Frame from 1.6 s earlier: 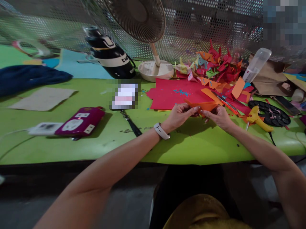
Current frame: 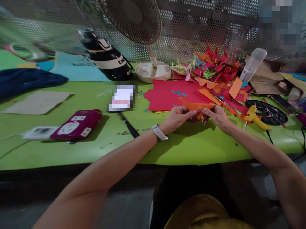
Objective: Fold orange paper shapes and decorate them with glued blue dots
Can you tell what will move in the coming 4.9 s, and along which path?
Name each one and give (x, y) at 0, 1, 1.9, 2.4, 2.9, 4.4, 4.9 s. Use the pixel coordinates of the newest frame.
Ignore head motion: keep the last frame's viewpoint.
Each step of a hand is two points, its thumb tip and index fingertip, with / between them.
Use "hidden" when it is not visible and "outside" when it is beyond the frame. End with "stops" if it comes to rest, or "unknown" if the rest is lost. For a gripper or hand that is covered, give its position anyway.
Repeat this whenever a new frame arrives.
folded orange paper shape: (197, 108) (198, 109) (194, 107) (197, 109) (193, 106) (197, 99) (194, 110)
left hand: (199, 112)/(197, 117) (200, 113)/(197, 119) (201, 115)/(199, 120) (201, 116)/(200, 121) (197, 114)/(195, 119) (192, 109)/(192, 108) (193, 110)/(192, 111)
right hand: (201, 109)/(201, 113) (199, 110)/(201, 116) (200, 109)/(204, 115) (197, 114)/(199, 117) (208, 103)/(214, 108) (201, 107)/(205, 111) (200, 113)/(203, 116)

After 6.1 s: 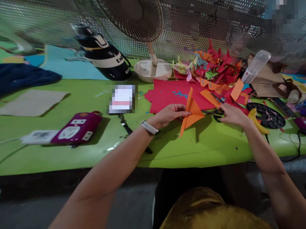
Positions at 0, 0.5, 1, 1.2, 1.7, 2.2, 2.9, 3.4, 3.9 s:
folded orange paper shape: (193, 114) (192, 120) (190, 112) (191, 114) (193, 114) (193, 117) stops
black-handled scissors: (215, 114) (217, 118) (219, 119) (223, 121) (219, 128) (218, 129) stops
left hand: (191, 115)/(189, 114) (189, 121)/(186, 121) (188, 115)/(189, 111) (188, 114)/(187, 114) (189, 116)/(186, 112) (189, 118)/(187, 116) stops
right hand: (222, 119)/(218, 113) (225, 123)/(224, 120) (220, 126)/(224, 123) (221, 127)/(228, 127) (218, 134)/(224, 133) (216, 135)/(223, 134) stops

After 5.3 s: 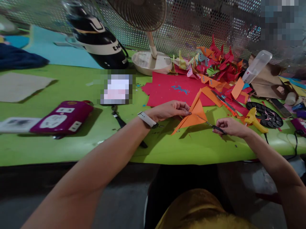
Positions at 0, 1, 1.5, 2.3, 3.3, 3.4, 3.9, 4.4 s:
folded orange paper shape: (196, 115) (195, 115) (195, 115) (196, 115) (196, 115) (196, 115) (195, 108) (194, 111)
black-handled scissors: (212, 126) (210, 124) (210, 125) (210, 124) (211, 124) (211, 124) (220, 110) (214, 108)
left hand: (191, 116)/(189, 113) (191, 114)/(192, 113) (191, 115)/(192, 113) (192, 114)/(192, 113) (192, 115)/(192, 113) (192, 113)/(192, 112) (189, 107)/(189, 105) (190, 109)/(192, 107)
right hand: (211, 134)/(218, 132) (210, 132)/(216, 131) (209, 133)/(216, 132) (210, 132)/(216, 132) (211, 131)/(217, 131) (212, 131)/(217, 130) (217, 115)/(223, 115) (218, 111)/(221, 110)

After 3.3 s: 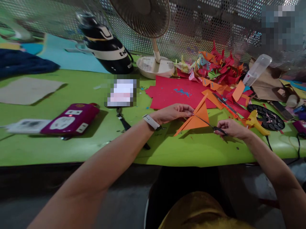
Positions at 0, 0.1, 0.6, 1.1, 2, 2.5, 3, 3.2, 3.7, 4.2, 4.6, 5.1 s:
folded orange paper shape: (197, 117) (198, 117) (197, 111) (196, 114) (192, 126) (194, 123) (194, 125) (195, 125) (195, 125) (197, 122) stops
black-handled scissors: (212, 127) (212, 126) (221, 113) (216, 110) stops
left hand: (194, 117)/(193, 115) (193, 116)/(193, 114) (191, 110)/(191, 107) (192, 112)/(194, 109) (192, 122)/(195, 119) (190, 120)/(193, 122) (189, 121)/(191, 121) (189, 121)/(192, 120) (190, 119)/(192, 118) (192, 129)/(193, 129) (193, 129)/(194, 128) (196, 133)/(195, 129)
right hand: (212, 133)/(218, 133) (213, 133)/(218, 132) (218, 117)/(224, 118) (220, 113)/(223, 112) (199, 121)/(197, 120) (201, 118)/(200, 117) (201, 120)/(199, 121) (201, 122)/(198, 122) (201, 122)/(200, 123) (202, 121)/(200, 118) stops

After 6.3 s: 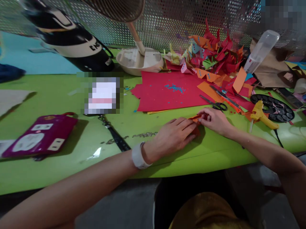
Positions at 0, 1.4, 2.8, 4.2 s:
left hand: (196, 135)/(197, 126) (198, 138)/(195, 131) (198, 141)/(196, 131) (200, 141)/(197, 132)
right hand: (200, 120)/(197, 117) (199, 120)/(196, 115) (199, 122)/(200, 114) (206, 121)/(201, 115)

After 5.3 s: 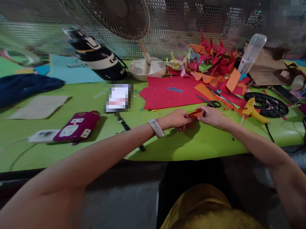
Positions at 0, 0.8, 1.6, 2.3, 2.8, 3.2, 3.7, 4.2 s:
folded orange paper shape: (195, 114) (190, 119) stops
left hand: (199, 121)/(190, 129) (183, 117)/(184, 116) (183, 117)/(184, 118) (184, 115)/(188, 113) (184, 115)/(187, 113) (185, 116)/(186, 116) stops
right hand: (199, 118)/(195, 112) (198, 121)/(194, 111) (194, 120)/(191, 119) (195, 121)/(191, 117) (197, 123)/(189, 115) (195, 120)/(193, 119) stops

